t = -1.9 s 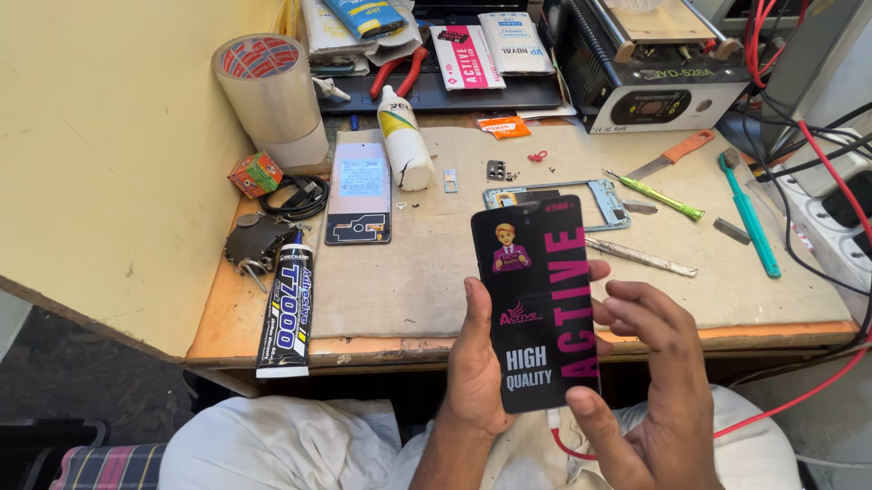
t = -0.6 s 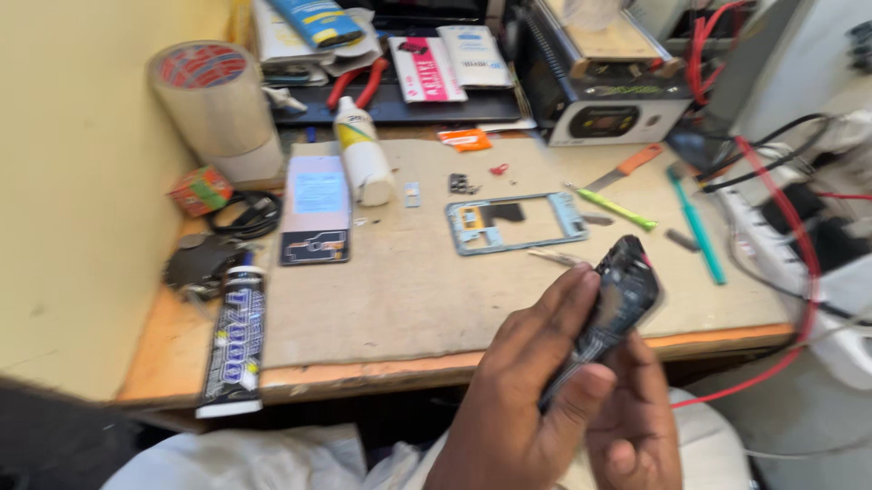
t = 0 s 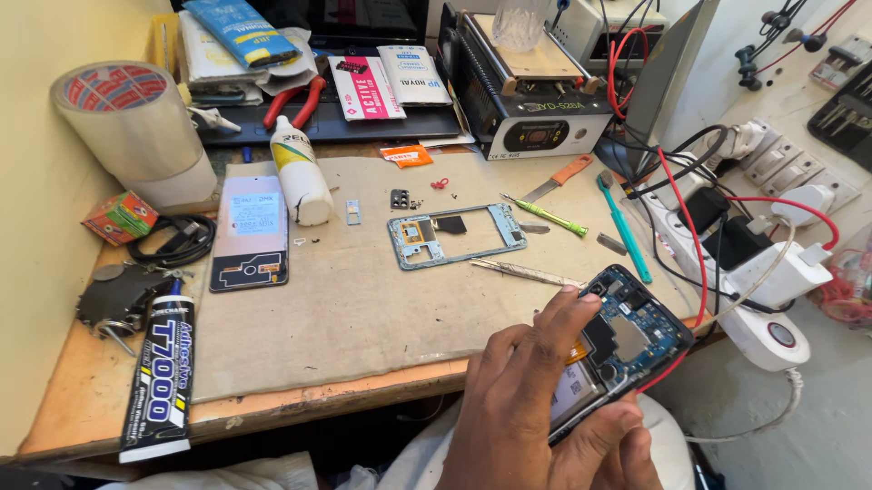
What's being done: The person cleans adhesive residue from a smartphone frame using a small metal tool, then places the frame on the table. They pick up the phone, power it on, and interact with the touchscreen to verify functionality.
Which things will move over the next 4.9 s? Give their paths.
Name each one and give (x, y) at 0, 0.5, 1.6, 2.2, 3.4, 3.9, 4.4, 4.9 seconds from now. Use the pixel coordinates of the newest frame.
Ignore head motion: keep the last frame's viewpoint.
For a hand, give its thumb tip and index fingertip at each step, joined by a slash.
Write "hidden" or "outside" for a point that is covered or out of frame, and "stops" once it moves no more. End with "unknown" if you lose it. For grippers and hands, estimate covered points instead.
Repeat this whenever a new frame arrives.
smartphone with pink ACTIVE screen film: (613, 351) (481, 334) (464, 332) (475, 339) stops
left hand: (639, 417)/(577, 295) (426, 319)/(506, 315) (387, 305)/(491, 279) (402, 306)/(503, 284) (407, 310)/(473, 274) (401, 305)/(494, 282) (404, 311)/(499, 294) (402, 310)/(499, 288)
right hand: (622, 429)/(582, 340) (542, 423)/(576, 341) (527, 474)/(527, 397) (538, 424)/(523, 402) (476, 391)/(478, 368) (514, 396)/(518, 374) (514, 416)/(510, 393) (501, 464)/(491, 382)

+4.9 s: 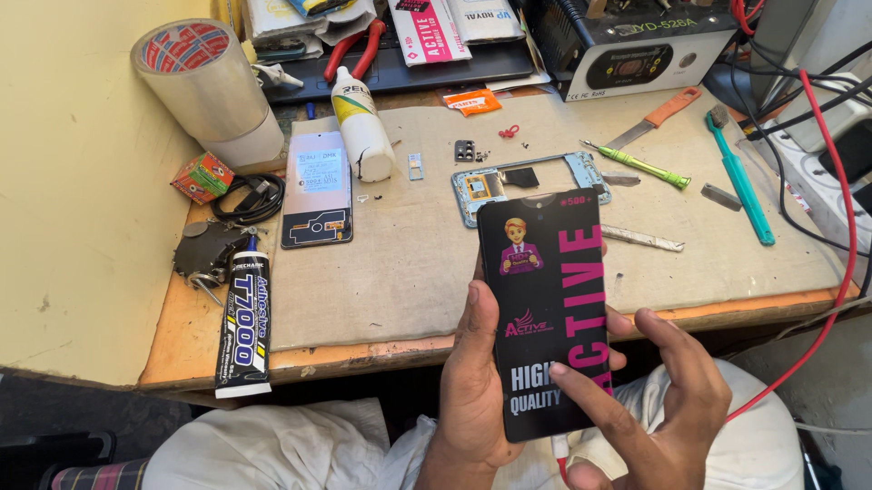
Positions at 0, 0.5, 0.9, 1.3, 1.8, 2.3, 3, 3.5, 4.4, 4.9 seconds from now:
left hand: (464, 283)/(581, 260) (465, 277)/(578, 248) (470, 285)/(581, 268) (466, 286)/(571, 263) (464, 287)/(563, 267) (471, 286)/(577, 269) (478, 296)/(550, 266) (469, 288)/(576, 266) (471, 291)/(533, 256) (455, 283)/(549, 244)
right hand: (578, 471)/(567, 369) (613, 444)/(600, 355) (650, 384)/(634, 282) (622, 322)/(628, 228) (612, 340)/(586, 269) (657, 341)/(617, 262) (556, 374)/(536, 288) (635, 343)/(615, 279) (575, 357)/(567, 280) (569, 361)/(561, 348)

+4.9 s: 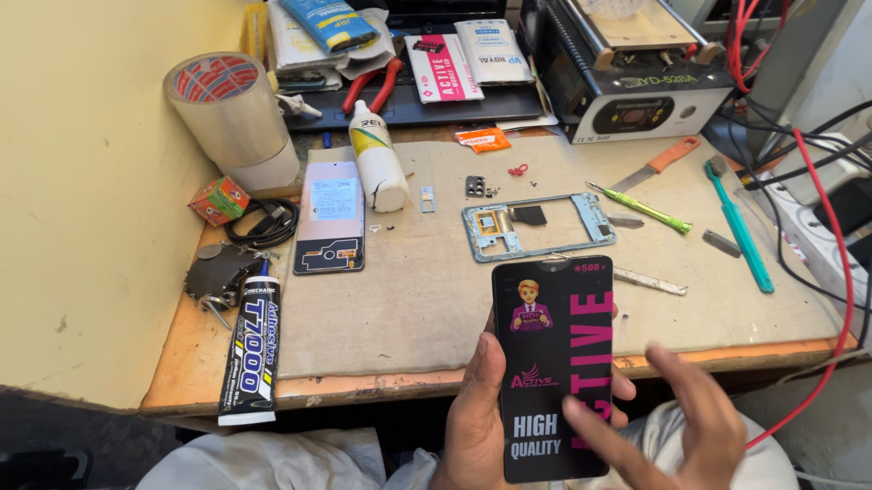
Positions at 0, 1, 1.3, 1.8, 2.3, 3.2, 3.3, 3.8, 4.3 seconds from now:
left hand: (476, 329)/(567, 293) (484, 333)/(590, 316) (481, 336)/(591, 326) (480, 337)/(584, 323) (477, 328)/(580, 336) (469, 329)/(571, 327) (470, 330)/(576, 331) (472, 332)/(574, 332) (479, 337)/(585, 341)
right hand: (583, 410)/(576, 398) (596, 485)/(585, 391) (663, 453)/(632, 380) (687, 471)/(647, 392) outside/(658, 436) (630, 470)/(638, 444) outside outside/(683, 458) outside/(625, 431)

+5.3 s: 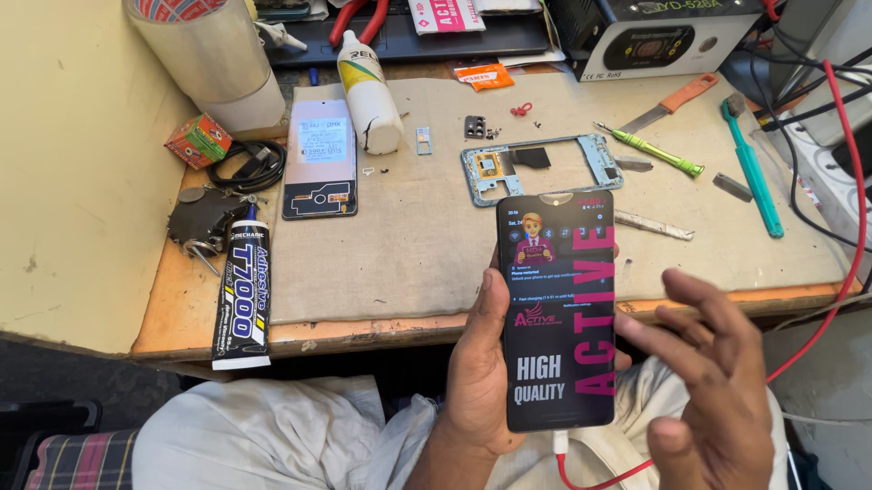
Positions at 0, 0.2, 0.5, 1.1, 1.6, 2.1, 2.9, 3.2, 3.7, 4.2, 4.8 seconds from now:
smartphone with pink ACTIVE screen film: (557, 309) (556, 308) (567, 318) (559, 311) (572, 322) (569, 315) (563, 312) (557, 308) (543, 299) stops
left hand: (481, 272)/(590, 264) (479, 269)/(587, 269) (489, 273)/(600, 285) (483, 269)/(584, 275) (494, 285)/(593, 271) (493, 275)/(596, 263) (489, 273)/(589, 262) (481, 266)/(574, 264) (465, 270)/(564, 254) (466, 266)/(574, 260) (462, 267)/(576, 245)
right hand: (672, 414)/(639, 327) (644, 416)/(600, 358) (715, 299)/(677, 218) (579, 383)/(688, 233) (636, 319)/(737, 198) (567, 370)/(660, 230) (578, 340)/(657, 217) (610, 328)/(673, 220) (550, 364)/(665, 254) (559, 409)/(647, 277) (585, 395)/(669, 278)

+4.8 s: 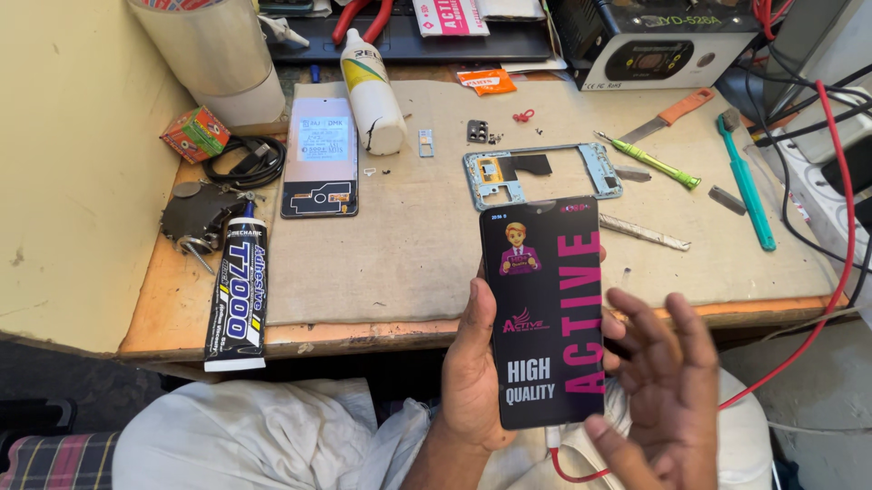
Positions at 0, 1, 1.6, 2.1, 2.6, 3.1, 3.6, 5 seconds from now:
left hand: (469, 279)/(584, 261) (466, 280)/(583, 265) (479, 286)/(563, 260) (468, 281)/(572, 265) (469, 281)/(574, 279) (470, 282)/(575, 281) (475, 287)/(576, 274) (485, 287)/(581, 278)
right hand: (589, 412)/(676, 297) (565, 423)/(651, 297) (608, 340)/(696, 233) (563, 391)/(661, 297) (562, 415)/(635, 302) (583, 387)/(647, 295) (544, 389)/(632, 298) (532, 383)/(639, 282)

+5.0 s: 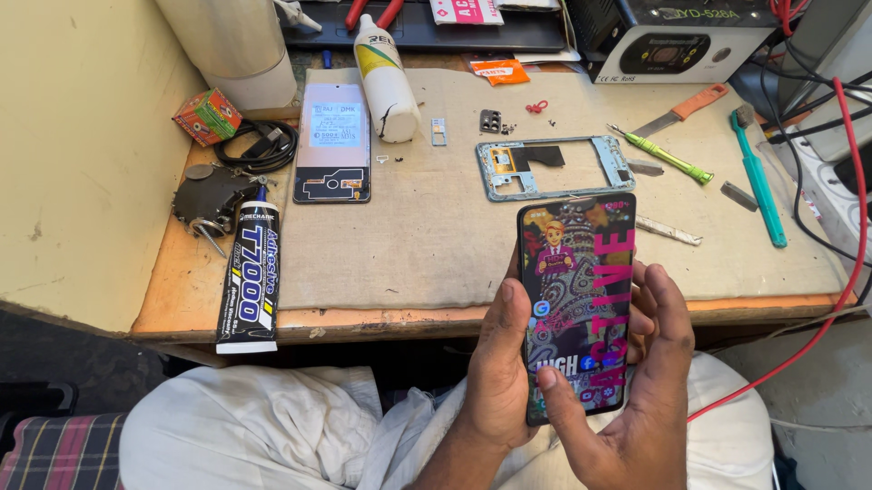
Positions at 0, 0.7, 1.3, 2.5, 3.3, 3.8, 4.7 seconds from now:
smartphone with pink ACTIVE screen film: (576, 308) (600, 323) (566, 302) (570, 305) (570, 306) (573, 306) (578, 307)
left hand: (503, 274)/(599, 268) (534, 294)/(585, 259) (493, 268)/(594, 266) (497, 274)/(599, 268) (498, 274)/(600, 269) (504, 276)/(598, 266) (501, 277)/(575, 260)
right hand: (546, 371)/(659, 272) (588, 269)/(743, 144) (578, 416)/(656, 291) (576, 434)/(594, 363) (575, 433)/(593, 366) (557, 445)/(572, 373) (531, 392)/(546, 315)

